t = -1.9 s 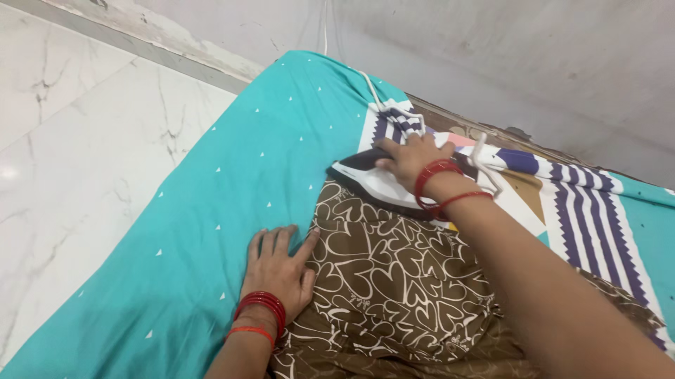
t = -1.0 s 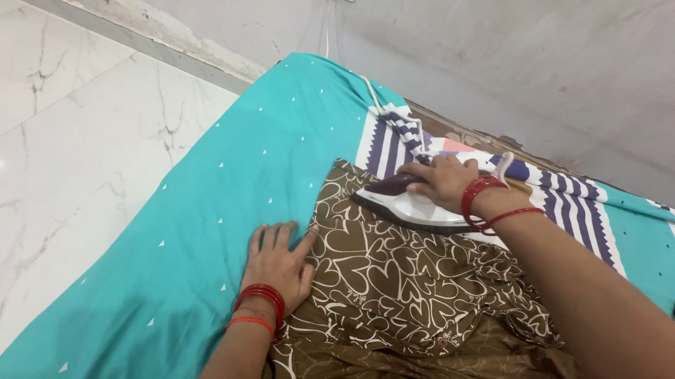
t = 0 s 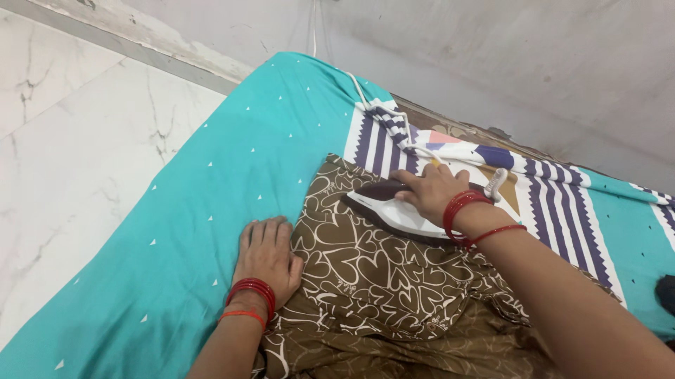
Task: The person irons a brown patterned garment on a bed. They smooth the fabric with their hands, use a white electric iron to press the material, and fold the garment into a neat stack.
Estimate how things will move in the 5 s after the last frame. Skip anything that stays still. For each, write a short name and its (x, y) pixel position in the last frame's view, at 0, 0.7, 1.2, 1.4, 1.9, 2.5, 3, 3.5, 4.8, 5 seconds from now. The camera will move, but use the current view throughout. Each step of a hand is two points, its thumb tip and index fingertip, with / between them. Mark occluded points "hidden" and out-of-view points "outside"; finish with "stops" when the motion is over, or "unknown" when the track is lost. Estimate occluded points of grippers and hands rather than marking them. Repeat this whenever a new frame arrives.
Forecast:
white and dark purple electric iron: (406, 212) (344, 203) (391, 210) (348, 187) (375, 182) (373, 186) (385, 197) (394, 117) (317, 101) (317, 101)
brown heart-patterned garment: (395, 286) (387, 289) (394, 288) (387, 287) (392, 284) (392, 277) (397, 282) (396, 253) (410, 298) (436, 364)
left hand: (295, 255)/(287, 225) (293, 252)/(283, 207) (291, 254)/(284, 210) (295, 256)/(287, 211) (294, 255)/(287, 210) (294, 253)/(286, 209) (296, 253)/(291, 219) (298, 256)/(304, 211) (295, 266)/(298, 202) (334, 309)/(371, 270)
right hand: (396, 195)/(394, 177) (340, 184)/(340, 165) (382, 192)/(384, 173) (346, 174)/(347, 157) (364, 165)/(366, 151) (369, 179)/(370, 162) (371, 190)/(372, 172) (419, 110)/(434, 105) (412, 258)/(408, 244) (399, 321)/(391, 303)

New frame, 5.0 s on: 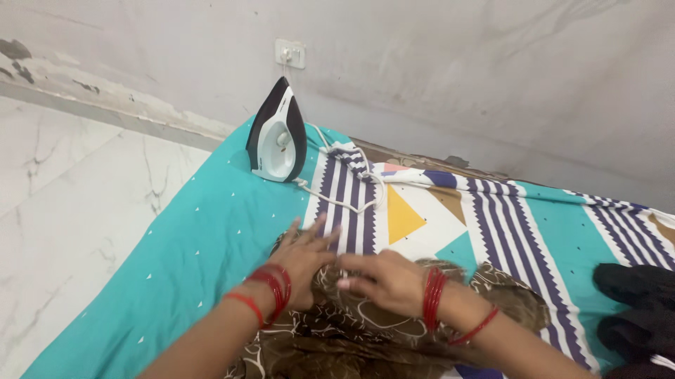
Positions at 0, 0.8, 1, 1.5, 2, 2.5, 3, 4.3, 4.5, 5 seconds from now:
brown heart-patterned garment: (385, 326) (309, 288) (314, 245) (340, 265) (347, 281) (355, 273) (362, 281) (376, 308) (374, 317) (356, 294)
left hand: (304, 293)/(331, 261) (14, 219)/outside (116, 96)/(82, 65) (243, 182)/(232, 173) (168, 311)/(168, 293) (294, 294)/(275, 281) (314, 317)/(302, 323) (228, 356)/(208, 348) (225, 357)/(187, 358) (180, 302)/(170, 294)
right hand: (342, 284)/(341, 277) (506, 259)/(462, 238) (475, 193)/(460, 181) (463, 179)/(465, 173) (499, 324)/(507, 308) (451, 299)/(458, 280) (437, 289)/(441, 280) (512, 340)/(522, 348) (515, 349)/(529, 350) (512, 296)/(521, 276)

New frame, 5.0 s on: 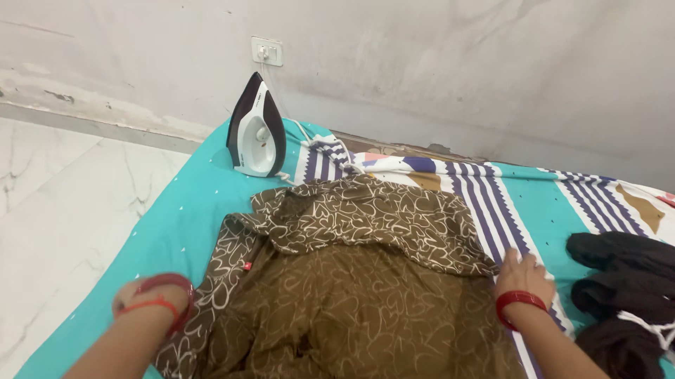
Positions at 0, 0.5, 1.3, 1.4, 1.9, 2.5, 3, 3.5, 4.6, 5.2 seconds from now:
brown heart-patterned garment: (348, 290) (354, 266) (351, 235) (351, 235) (359, 242) (355, 238) (352, 268) (356, 288) (349, 273) (337, 241)
left hand: (175, 312)/(164, 305) (266, 218)/(265, 213) (240, 186)/(233, 180) (208, 205)/(195, 195) (275, 218)/(263, 227) (256, 224)/(228, 233) (204, 269)/(170, 275) (181, 335)/(150, 304) (317, 298)/(310, 266) (288, 262)/(287, 243)
right hand: (498, 278)/(506, 258) (463, 234)/(480, 238) (464, 193)/(478, 185) (461, 219)/(483, 220) (468, 224)/(481, 231) (481, 232)/(498, 243) (512, 277)/(521, 291) (529, 350)/(539, 343) (364, 306)/(363, 276) (423, 243)/(420, 220)

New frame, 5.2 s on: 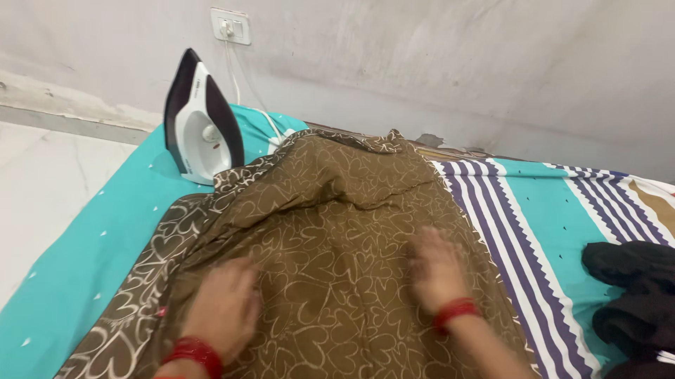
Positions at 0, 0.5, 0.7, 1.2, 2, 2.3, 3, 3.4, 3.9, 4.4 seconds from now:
brown heart-patterned garment: (316, 268) (332, 252) (324, 248) (334, 237) (359, 262) (358, 283) (350, 295) (364, 304) (328, 286) (320, 255)
left hand: (253, 296)/(252, 269) (256, 268)/(244, 231) (307, 253)/(299, 226) (310, 244)/(302, 209) (339, 257)/(328, 218) (391, 316)/(389, 275) outside (402, 330)/(391, 292) (241, 307)/(236, 259) (241, 305)/(227, 264)
right hand: (421, 263)/(417, 233) (470, 235)/(474, 214) (435, 209)/(446, 193) (454, 192)/(464, 188) (460, 253)/(476, 225) (439, 302)/(448, 266) (567, 357)/(577, 365) (423, 359)/(430, 306) (432, 333)/(440, 287) (236, 163)/(260, 140)

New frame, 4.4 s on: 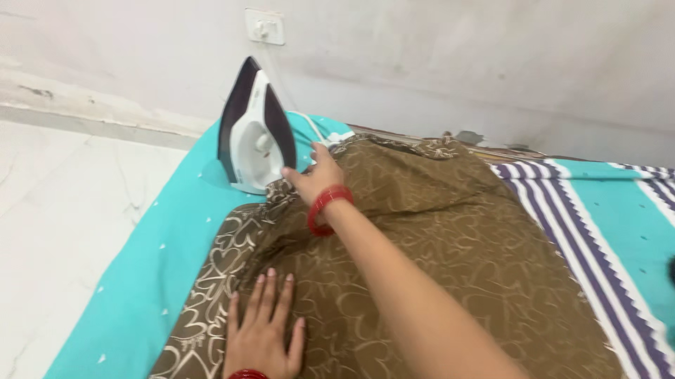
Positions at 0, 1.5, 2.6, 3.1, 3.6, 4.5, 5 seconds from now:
white and dark purple electric iron: (256, 132) (527, 271) outside (302, 331) outside (294, 376) outside
brown heart-patterned garment: (385, 268) (402, 286) (365, 313) (386, 324) (380, 329) (398, 342) (381, 344)
left hand: (300, 318)/(286, 275) (280, 256)/(266, 224) (164, 320)/(149, 337) (166, 321)/(151, 339) (165, 341)/(149, 337) (173, 342)/(150, 337) (293, 313)/(282, 274)
right hand: (290, 170)/(312, 145) (564, 265)/(545, 246) (443, 362)/(436, 313) (284, 310)/(299, 271) outside/(332, 333) (270, 345)/(287, 302) (389, 340)/(412, 314)

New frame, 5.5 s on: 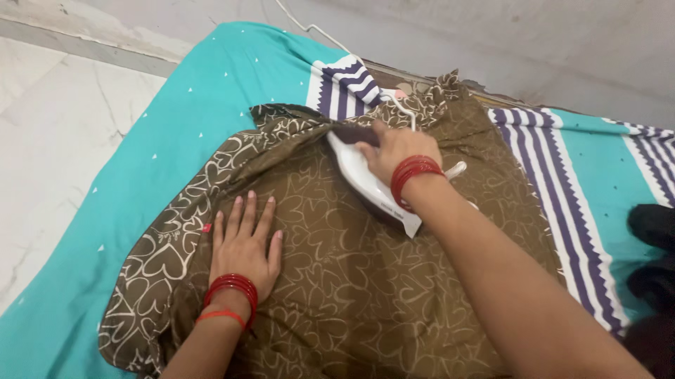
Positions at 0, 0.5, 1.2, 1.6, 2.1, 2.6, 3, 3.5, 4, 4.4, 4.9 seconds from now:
white and dark purple electric iron: (374, 176) (450, 311) (453, 176) (487, 298) (508, 201) (516, 218) (559, 295) (545, 191) (556, 231) (550, 208) (539, 179)
brown heart-patterned garment: (343, 242) (346, 252) (354, 221) (361, 237) (374, 216) (376, 216) (373, 232) (388, 203) (386, 185) (376, 181) (400, 179)
left hand: (277, 233)/(269, 197) (294, 229)/(276, 203) (348, 220)/(343, 180) (349, 225)/(340, 190) (390, 240)/(383, 197) (387, 245)/(382, 201) (384, 243)/(392, 192) (393, 256)/(393, 195) (467, 119)/(462, 119) (473, 128)/(473, 127) (489, 195)/(486, 176)
right hand: (360, 147)/(377, 134) (432, 294)/(446, 258) (438, 145)/(453, 126) (482, 287)/(490, 252) (503, 168)/(521, 160) (519, 180)/(533, 169) (568, 260)/(565, 221) (553, 161)/(553, 137) (560, 208)/(558, 180) (552, 192)/(550, 167) (547, 154)/(548, 128)

